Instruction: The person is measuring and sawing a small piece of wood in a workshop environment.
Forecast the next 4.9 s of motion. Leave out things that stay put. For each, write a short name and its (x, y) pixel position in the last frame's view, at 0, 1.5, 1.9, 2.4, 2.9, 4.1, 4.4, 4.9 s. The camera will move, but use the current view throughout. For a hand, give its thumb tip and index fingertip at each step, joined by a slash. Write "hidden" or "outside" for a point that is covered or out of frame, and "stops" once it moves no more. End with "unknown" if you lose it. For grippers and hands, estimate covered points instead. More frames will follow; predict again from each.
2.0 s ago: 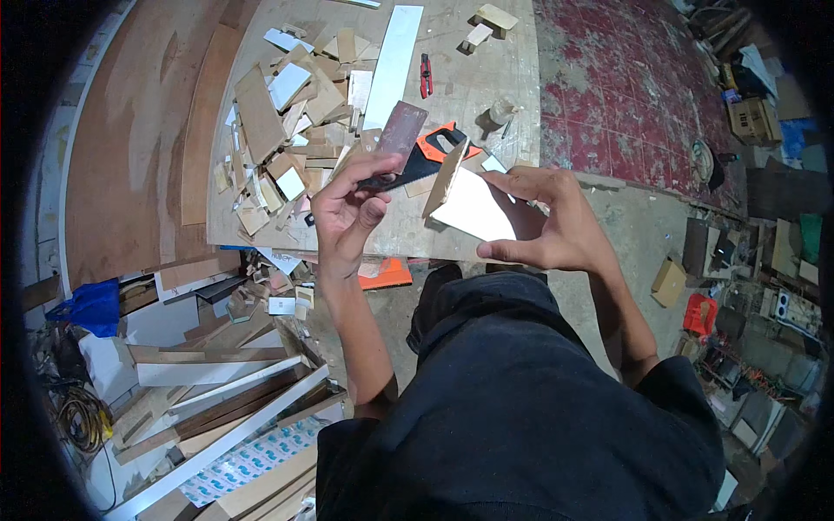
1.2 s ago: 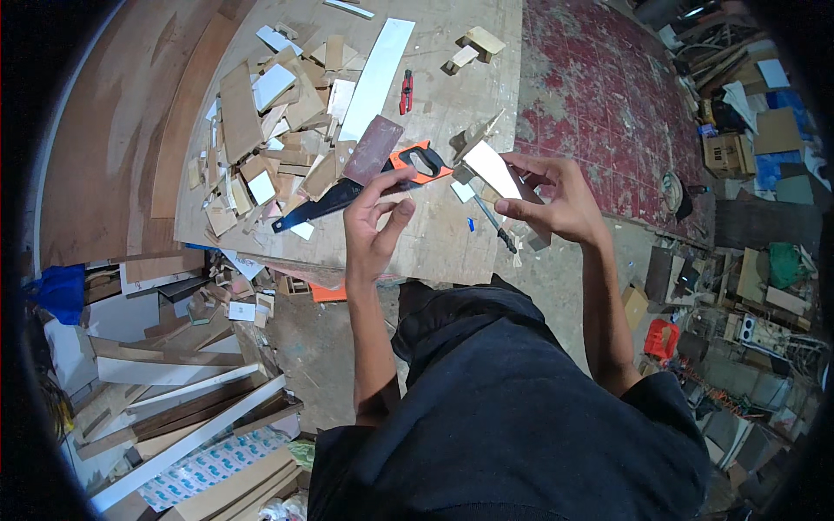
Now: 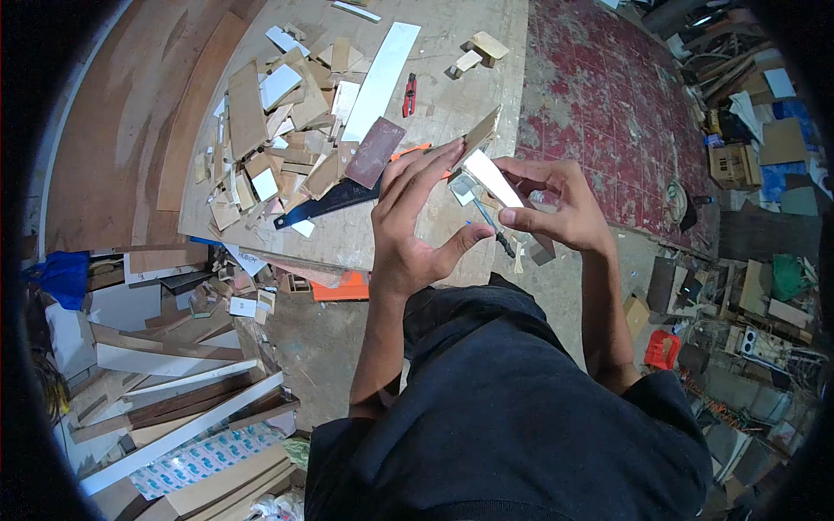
white-faced wooden block assembly: (490, 176) (461, 186) (422, 225) (418, 241) (420, 241) (429, 240) stops
left hand: (496, 233)/(457, 150) (412, 228)/(379, 184) (378, 271)/(355, 245) (371, 286)/(348, 263) (375, 289)/(352, 268) (385, 217)/(395, 223) (395, 210)/(401, 218) (403, 210)/(407, 224)
right hand: (501, 221)/(494, 167) (463, 224)/(477, 174) (425, 248)/(430, 210) (421, 258)/(424, 227) (421, 259)/(425, 228) (454, 257)/(464, 227) (454, 267)/(467, 234) (447, 265)/(458, 231)

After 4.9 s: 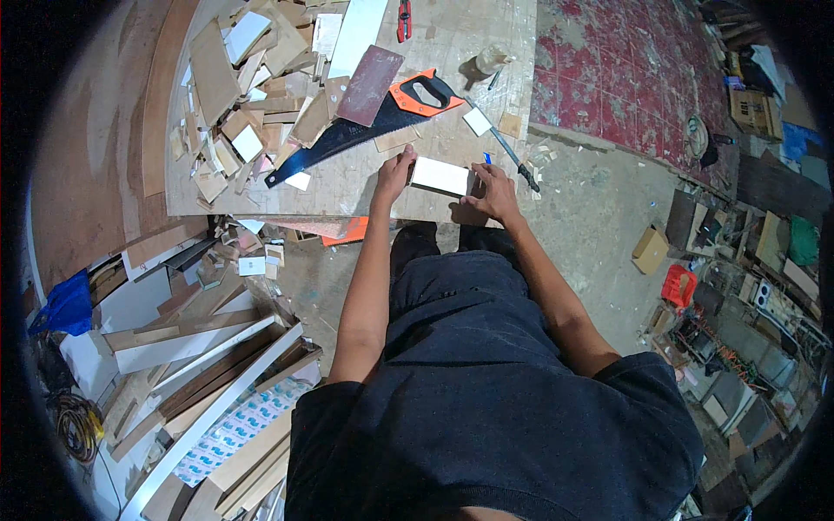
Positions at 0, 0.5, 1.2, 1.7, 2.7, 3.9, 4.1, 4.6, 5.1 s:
small white square wood piece: (477, 121) (477, 121) (472, 120) (494, 160) (476, 187) (488, 155) (493, 162) (477, 129) (481, 143)
left hand: (409, 145)/(414, 159) (400, 147)/(406, 157) (364, 240)/(375, 240) (395, 234)/(400, 233) (394, 239)/(398, 238) (406, 219)/(409, 221) (410, 217)/(412, 219) (404, 218)/(406, 222) (410, 225)/(412, 226)
right hand: (464, 202)/(473, 163) (474, 184)/(487, 157) (475, 130)/(482, 117) (505, 160)/(502, 154) (494, 191)/(479, 186) (491, 154)/(496, 155) (497, 165)/(500, 164) (481, 130)/(482, 132) (486, 144)/(492, 142)

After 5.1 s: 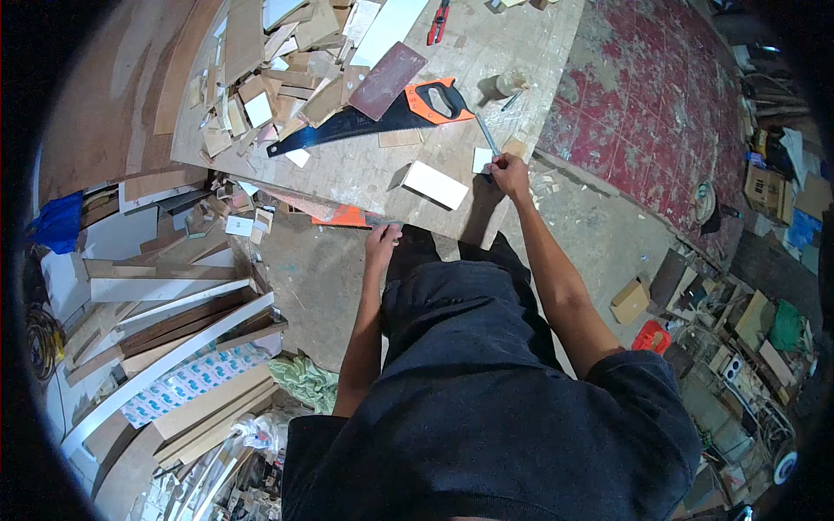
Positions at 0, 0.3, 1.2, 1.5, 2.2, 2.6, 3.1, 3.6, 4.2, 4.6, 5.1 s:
white-faced wooden block assembly: (435, 185) (435, 185) (428, 183) (429, 181) (520, 44) (555, 6) (526, 25) stops
left hand: (394, 224)/(397, 226) (402, 219)/(405, 221) (392, 220)/(394, 220) (386, 222)/(389, 223) (438, 185)/(376, 168) (451, 174)/(376, 167) (449, 182)/(376, 173) (446, 184)/(376, 175) (452, 182)/(378, 172) (451, 182)/(378, 170) (453, 177)/(380, 160)
right hand: (487, 163)/(494, 162) (486, 171)/(493, 164) (429, 209)/(439, 167) (437, 204)/(442, 173) (522, 81)/(531, 47) (552, 33)/(567, 14) (530, 49)/(537, 28) (530, 57)/(534, 33) (531, 57)/(535, 32) (530, 53)/(535, 25) (590, 132)/(595, 131)

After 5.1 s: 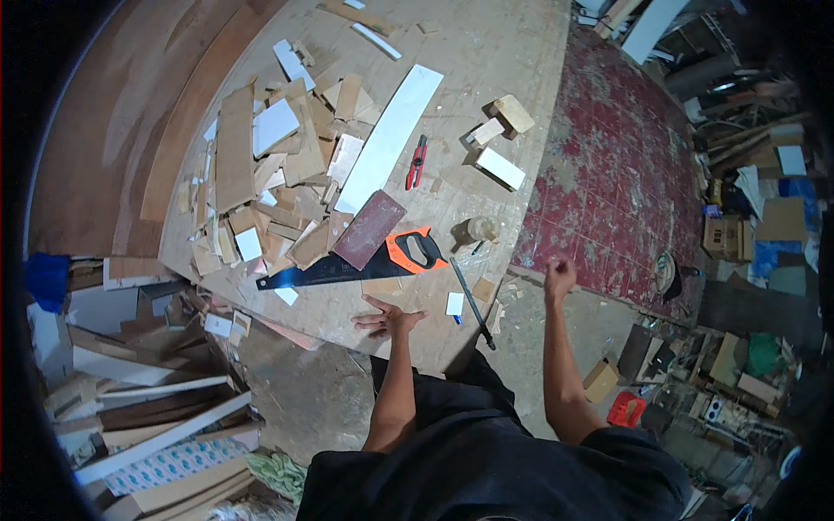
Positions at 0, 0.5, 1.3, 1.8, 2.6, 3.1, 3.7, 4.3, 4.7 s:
thin tan wood slat: (380, 285) (380, 285) (380, 285) (382, 288) (258, 250) hidden hidden hidden hidden
cream-faced wood block: (227, 244) (227, 244) (227, 244) (227, 244) (227, 244) (230, 243) (254, 305) (228, 329) (241, 336)
narrow white wood strip: hidden hidden (204, 247) (204, 247) (204, 247) (204, 247) (221, 236) (221, 242) (220, 245)
left hand: (430, 310)/(364, 294) (394, 321)/(383, 311) outside outside (291, 335)/(290, 325) (247, 244)/(231, 241) (275, 304)/(273, 298) (262, 330)/(242, 323) (257, 333)/(258, 328)
right hand: (555, 259)/(560, 257) (466, 327)/(469, 325) (424, 304)/(425, 310) (403, 287)/(405, 291) (260, 237)/(278, 224) (319, 214)/(349, 189) (259, 242)/(260, 230) (251, 230)/(238, 211) (243, 237)/(242, 227)

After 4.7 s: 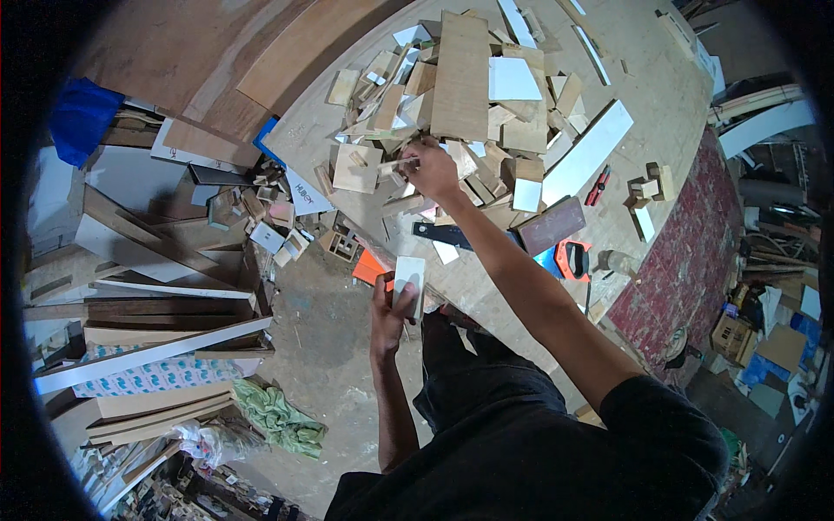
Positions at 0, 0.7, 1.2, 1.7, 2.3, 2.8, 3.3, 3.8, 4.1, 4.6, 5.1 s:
cream-faced wood block: (409, 287) (408, 287) (425, 300) (430, 309) (463, 295) (576, 332) (618, 364) (622, 375) stops
small white rectangular offcut: (446, 251) (442, 248) (507, 280) (514, 278) stops
tan plywood block: hidden (494, 167) (494, 167) (493, 164) (537, 228) (570, 339) (598, 358) (603, 366) (602, 359) (606, 364) (610, 362)
narrow white wood strip: (397, 164) (443, 171) stops
left hand: (418, 285)/(402, 276) (390, 278)/(405, 279) (413, 290)/(421, 288) (418, 298)/(430, 301) (453, 282)/(453, 273) (552, 322)/(548, 294) (586, 346)/(589, 319) (596, 353)/(595, 314) (604, 363)/(596, 314) (607, 364)/(598, 327) (601, 354)/(590, 327)
right hand: (412, 165)/(414, 154) (438, 266)/(452, 247) (497, 291)/(510, 277) (476, 184)/(483, 172) (549, 216)/(541, 211) (570, 326)/(560, 315) (597, 342)/(587, 335) (612, 352)/(607, 337) (613, 349)/(609, 331) (611, 356)/(608, 333) (614, 355)/(618, 329)

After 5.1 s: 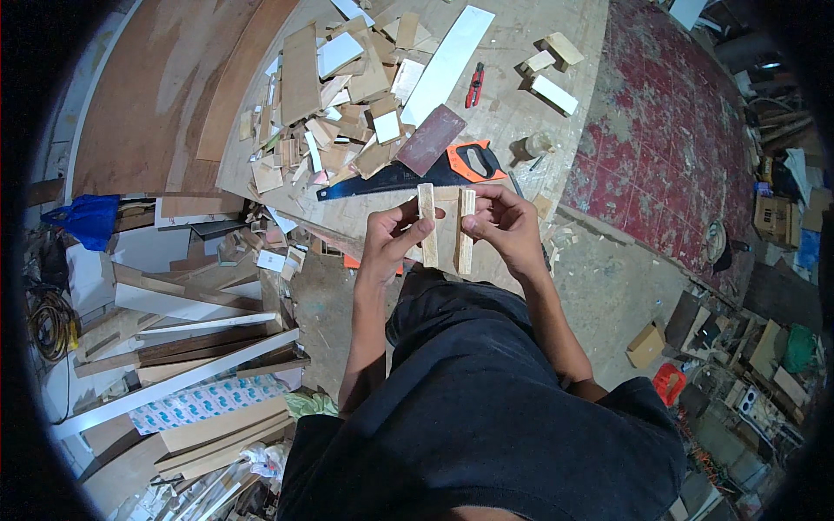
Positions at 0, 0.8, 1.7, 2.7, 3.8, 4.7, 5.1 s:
cream-faced wood block: (427, 225) (431, 231) (445, 235) (401, 225) (436, 232) (439, 243) (439, 245)
tan plywood block: (465, 231) (460, 243) (477, 240) (479, 238) (465, 249) (476, 261) (478, 268)
left hand: (433, 222)/(435, 205) (443, 267)/(438, 206) (454, 267)/(452, 207) (409, 234)/(392, 219) (433, 249)/(440, 210) (448, 278)/(444, 215) (448, 281)/(444, 212)
right hand: (463, 221)/(466, 193) (456, 225)/(455, 200) (481, 217)/(473, 187) (484, 239)/(485, 217) (464, 247)/(472, 222) (471, 263)/(472, 233) (474, 267)/(473, 235)

